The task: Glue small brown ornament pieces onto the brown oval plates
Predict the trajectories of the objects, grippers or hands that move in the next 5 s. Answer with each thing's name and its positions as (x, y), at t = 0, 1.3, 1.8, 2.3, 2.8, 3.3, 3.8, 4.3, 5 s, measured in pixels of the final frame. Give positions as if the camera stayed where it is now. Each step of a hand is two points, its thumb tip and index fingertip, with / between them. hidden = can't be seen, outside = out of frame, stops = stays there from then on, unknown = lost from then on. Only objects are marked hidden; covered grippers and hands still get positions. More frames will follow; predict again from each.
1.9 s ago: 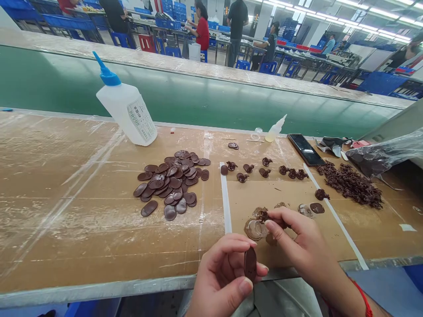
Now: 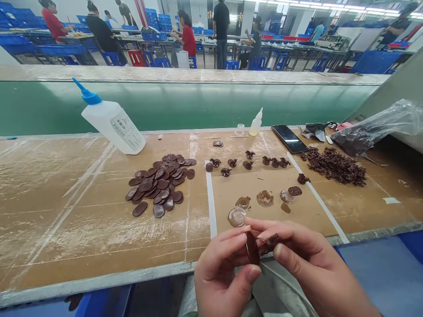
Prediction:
brown oval plate: (252, 249) (256, 249) (252, 248) (254, 236) (251, 233) (253, 222) (247, 221) (247, 232) (250, 236)
small brown horse ornament: (270, 243) (270, 254) (267, 252) (263, 240) (259, 238) (253, 223) (250, 221) (252, 232) (253, 236)
left hand: (257, 272)/(245, 242) (262, 273)/(249, 241) (256, 274)/(245, 241) (256, 253)/(245, 227) (254, 245)/(243, 221) (252, 233)/(243, 217) (253, 234)/(237, 213) (254, 251)/(235, 227) (255, 256)/(240, 238)
right hand: (271, 247)/(263, 241) (270, 258)/(261, 248) (267, 254)/(253, 253) (268, 242)/(255, 253) (269, 236)/(254, 251) (257, 223)/(254, 238) (252, 220)/(253, 234) (258, 233)/(258, 248) (256, 235)/(253, 259)

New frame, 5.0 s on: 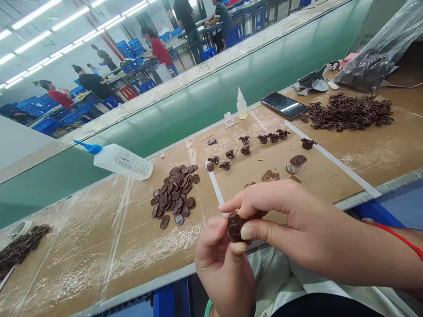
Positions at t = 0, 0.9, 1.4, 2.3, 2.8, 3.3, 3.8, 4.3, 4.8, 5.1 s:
brown oval plate: (235, 228) (245, 236) (250, 240) (256, 245) (258, 252) (262, 244) (264, 233) (268, 232) stops
small brown horse ornament: (239, 227) (249, 233) (255, 234) (260, 241) (262, 247) (265, 240) (271, 229) (275, 227) stops
left hand: (242, 245)/(226, 232) (258, 253)/(241, 238) (263, 260)/(247, 242) (270, 270)/(253, 249) (276, 282)/(253, 252) (279, 272)/(263, 248) (280, 255)/(265, 235) (285, 253)/(269, 236) (286, 256)/(270, 239) (284, 250)/(268, 232)
right hand: (243, 224)/(239, 249) (257, 233)/(261, 244) (258, 238)/(261, 239) (264, 244)/(261, 250) (269, 251)/(258, 260) (269, 243)/(263, 249) (278, 233)/(271, 234) (281, 234)/(276, 235) (281, 233)/(277, 238) (281, 229)/(281, 231)

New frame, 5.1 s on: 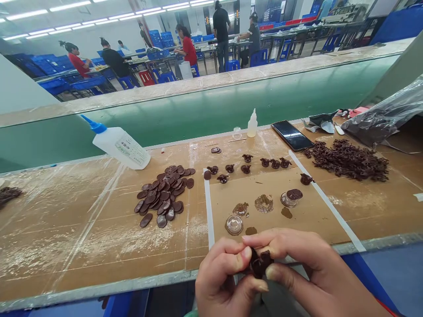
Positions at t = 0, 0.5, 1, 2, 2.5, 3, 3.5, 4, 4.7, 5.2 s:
brown oval plate: (255, 264) (271, 241) (275, 216) (250, 224) (296, 247) (272, 266) (214, 265) (224, 268) (238, 274) (239, 280)
small brown horse ornament: (263, 261) (284, 236) (286, 212) (275, 227) (291, 196) (283, 198) (249, 226) (212, 232) (248, 208) (240, 206)
left hand: (267, 291)/(254, 265) (219, 268)/(218, 229) (269, 235)/(259, 215) (250, 231)/(247, 217) (301, 260)/(291, 246) (279, 288)/(266, 247) (207, 279)/(214, 248) (246, 310)/(240, 268) (232, 289)/(237, 257) (237, 308)/(233, 264)
right hand: (268, 265)/(268, 269) (284, 239)/(283, 235) (283, 215)/(282, 215) (280, 230)/(262, 220) (289, 200)/(283, 194) (286, 200)/(278, 208) (249, 225)/(249, 236) (225, 235)/(204, 233) (247, 215)/(239, 217) (240, 204)/(245, 219)

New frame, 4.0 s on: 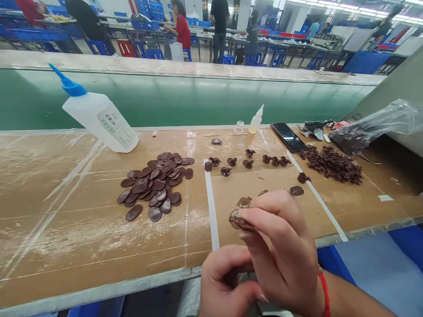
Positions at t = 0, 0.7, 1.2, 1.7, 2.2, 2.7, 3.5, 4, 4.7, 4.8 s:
brown oval plate: (252, 261) (265, 266) (265, 273) (233, 257) (230, 256) (227, 261) (230, 263) (228, 265) (226, 268) (232, 272)
small brown horse ornament: (243, 222) (279, 198) (258, 197) (256, 204) (251, 209) (251, 210) (249, 208) (249, 210) (265, 243) (259, 258)
left hand: (277, 303)/(265, 260) (264, 283)/(260, 249) (267, 302)/(256, 257) (234, 280)/(227, 247) (232, 283)/(225, 245) (233, 285)/(224, 246) (239, 290)/(227, 252) (237, 289)/(226, 253) (230, 296)/(223, 252) (238, 302)/(227, 256)
right hand: (254, 225)/(241, 222) (276, 205)/(270, 206) (260, 195)/(263, 211) (256, 208)/(260, 215) (252, 213)/(253, 221) (250, 214)/(256, 222) (248, 211)/(254, 220) (248, 213)/(256, 223) (262, 247)/(255, 239) (259, 268)/(252, 260)

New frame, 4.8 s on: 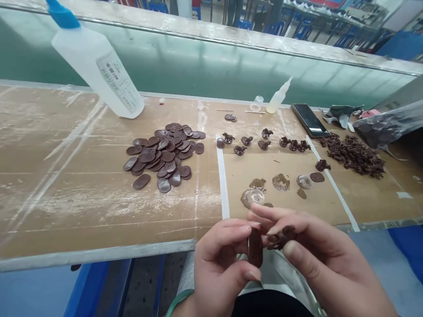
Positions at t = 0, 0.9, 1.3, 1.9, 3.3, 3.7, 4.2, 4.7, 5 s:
brown oval plate: (255, 248) (274, 254) (276, 252) (279, 255) (302, 265) (299, 262) stops
small brown horse ornament: (282, 237) (287, 254) (287, 252) (293, 259) (314, 267) (313, 264) stops
left hand: (261, 279)/(250, 232) (286, 285)/(271, 239) (287, 284)/(270, 237) (289, 286)/(273, 241) (317, 302)/(292, 252) (313, 294)/(291, 248) (310, 292)/(293, 251) (312, 291)/(293, 249) (306, 286)/(291, 246)
right hand: (280, 246)/(274, 238) (286, 261)/(286, 250) (284, 257)/(284, 252) (292, 261)/(297, 281) (313, 270)/(314, 285) (311, 267)/(318, 275) (313, 266)/(325, 275) (311, 265)/(328, 269) (310, 265)/(325, 270)

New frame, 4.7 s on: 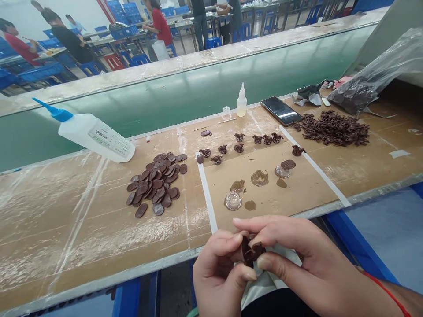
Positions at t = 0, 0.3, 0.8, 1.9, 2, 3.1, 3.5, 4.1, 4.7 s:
brown oval plate: (247, 253) (246, 251) (246, 252) (243, 263) (243, 265) (245, 267) (242, 263) (246, 252) (255, 242)
small brown horse ornament: (256, 252) (255, 251) (256, 251) (252, 261) (252, 263) (255, 266) (252, 263) (255, 247) (263, 234)
left hand: (255, 276)/(243, 243) (251, 272)/(240, 241) (253, 276)/(241, 245) (250, 291)/(238, 254) (250, 293)/(238, 256) (252, 297)/(240, 262) (250, 289)/(237, 258) (255, 273)/(242, 245) (226, 249)/(231, 225)
right hand: (261, 253)/(257, 254) (260, 253)/(256, 256) (262, 254)/(256, 250) (259, 265)/(254, 268) (259, 265)/(254, 268) (263, 269)/(255, 274) (261, 260)/(252, 270) (261, 252)/(257, 257) (267, 241)/(266, 237)

